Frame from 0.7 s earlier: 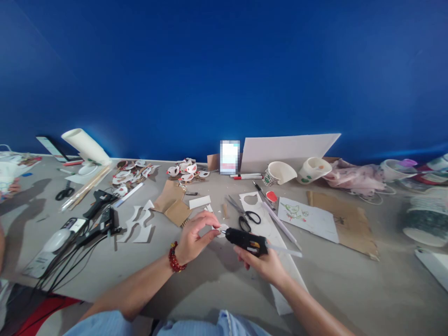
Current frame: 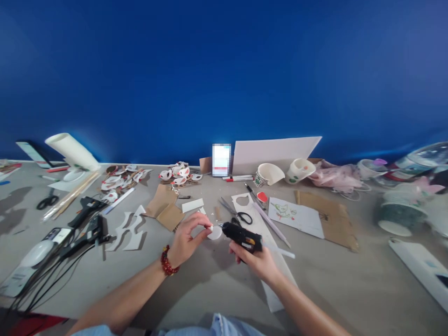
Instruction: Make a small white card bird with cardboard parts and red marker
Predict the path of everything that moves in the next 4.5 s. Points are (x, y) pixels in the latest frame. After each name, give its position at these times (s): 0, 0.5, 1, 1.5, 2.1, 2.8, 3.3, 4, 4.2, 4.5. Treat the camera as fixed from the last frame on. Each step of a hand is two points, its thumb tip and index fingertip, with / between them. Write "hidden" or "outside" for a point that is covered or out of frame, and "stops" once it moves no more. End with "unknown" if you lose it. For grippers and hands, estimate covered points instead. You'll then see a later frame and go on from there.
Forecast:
black hot glue gun: (244, 238) (284, 226) (313, 238) stops
left hand: (209, 229)/(210, 228) (207, 229)/(209, 228) (208, 231)/(211, 230) (211, 233)/(213, 233) (213, 235)/(214, 235) (217, 232)/(216, 233) (219, 231)/(218, 232) (221, 229)/(214, 233) (221, 228)/(214, 233) (218, 231)/(216, 233)
right hand: (231, 242)/(231, 245) (290, 235)/(286, 225) (323, 249)/(317, 236) (258, 239)/(257, 241) (220, 234)/(222, 236) (229, 225)/(226, 228) (230, 234)/(222, 232) (230, 234)/(223, 236) stops

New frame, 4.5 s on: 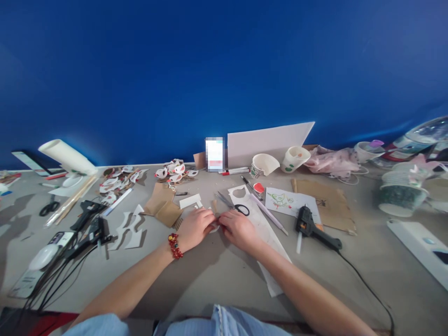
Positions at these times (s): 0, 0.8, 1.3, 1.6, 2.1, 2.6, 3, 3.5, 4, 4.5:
white card bird body: (215, 227) (215, 227) (214, 228) (214, 227) (213, 225) (209, 224) (211, 225) (209, 228) (210, 237) (210, 237)
tiny white card piece: hidden (214, 223) (214, 223) (214, 223) (216, 222) (219, 221) (221, 221) (220, 226) (220, 230) (220, 230)
left hand: (216, 224)/(214, 226) (214, 230)/(215, 228) (212, 231)/(217, 229) (210, 231)/(216, 229) (213, 231)/(218, 218) (205, 230)/(206, 214) (210, 233)/(212, 217) (211, 236)/(213, 223) (186, 209)/(187, 214) (177, 215)/(180, 213)
right hand: (227, 227)/(220, 228) (225, 226)/(219, 229) (225, 226)/(220, 229) (225, 225)/(219, 228) (226, 222)/(221, 221) (220, 221)/(220, 220) (221, 222)/(222, 220) (222, 218)/(225, 220) (229, 209)/(231, 215) (226, 213)/(228, 218)

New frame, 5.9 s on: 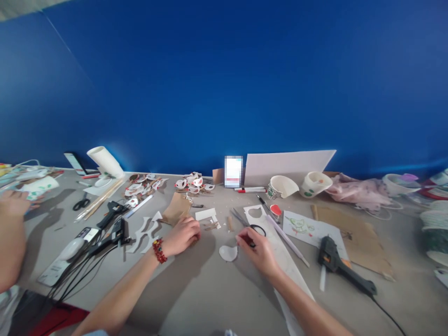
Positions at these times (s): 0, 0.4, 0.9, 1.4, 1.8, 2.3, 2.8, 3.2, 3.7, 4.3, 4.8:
small brown cardboard piece: (194, 239) (200, 230) (224, 249) (226, 246) (227, 250) (228, 254) (228, 248) stops
left hand: (199, 236)/(198, 240) (201, 229)/(202, 235) (221, 235)/(224, 239) (223, 240)/(222, 244) (225, 243)/(224, 245) (228, 247)/(229, 249) (226, 248)/(225, 250) (225, 248)/(227, 251) (225, 253)/(231, 256) (225, 255)/(229, 260) (224, 252)/(227, 255)
right hand: (239, 237)/(240, 242) (234, 241)/(234, 245) (228, 247)/(233, 255) (230, 248)/(232, 253) (232, 246)/(233, 255) (232, 250)/(234, 261) (236, 253)/(236, 259) (235, 253)/(236, 259) (237, 255)/(237, 259) stops

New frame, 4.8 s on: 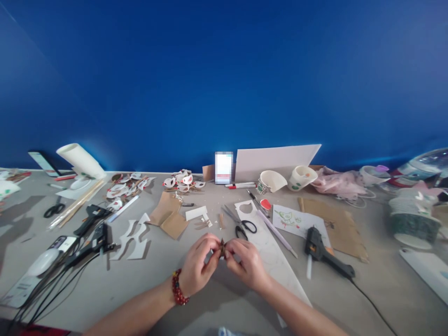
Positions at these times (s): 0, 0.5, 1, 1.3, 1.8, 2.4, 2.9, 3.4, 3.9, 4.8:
small brown cardboard piece: (223, 248) (221, 244) (221, 245) (221, 248) (217, 244) (206, 224) (209, 228) (209, 231) (219, 230) (228, 222)
corrugated cardboard layer: hidden hidden hidden (224, 251) (225, 253) (225, 239) (227, 207) (220, 201) stops
left hand: (216, 252)/(220, 255) (215, 248)/(216, 253) (218, 248)/(216, 251) (213, 244)/(213, 250) (212, 240)/(212, 246) (204, 225)/(201, 223) (208, 230)/(205, 225) (213, 234)/(207, 230) (215, 226)/(215, 227) (225, 221)/(224, 229)
right hand: (228, 252)/(231, 260) (225, 251)/(226, 255) (229, 252)/(230, 258) (230, 251)/(233, 258) (227, 246)/(231, 255) (230, 233)/(230, 236) (231, 208)/(227, 208) (215, 233)/(219, 235) (224, 227)/(228, 235) (234, 220)/(237, 228)

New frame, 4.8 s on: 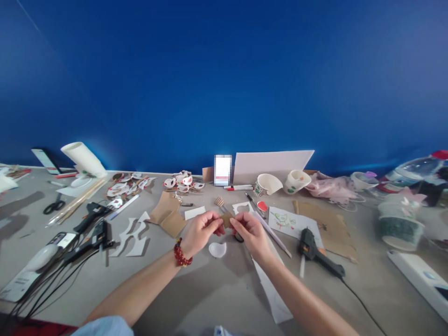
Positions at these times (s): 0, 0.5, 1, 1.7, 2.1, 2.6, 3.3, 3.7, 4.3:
small brown cardboard piece: (227, 220) (235, 220) (232, 224) (226, 235) (224, 229) (221, 231) (217, 220) stops
black-handled scissors: (236, 229) (236, 229) (236, 229) (236, 229) (238, 225) (242, 225) (231, 243) stops
left hand: (224, 219)/(222, 227) (173, 229)/(164, 244) unknown
right hand: (233, 219)/(235, 227) (242, 217)/(240, 225) (239, 221)/(239, 231) (247, 220)/(247, 229) (244, 228)/(246, 226) (251, 230)/(252, 229) (232, 250)/(230, 260) stops

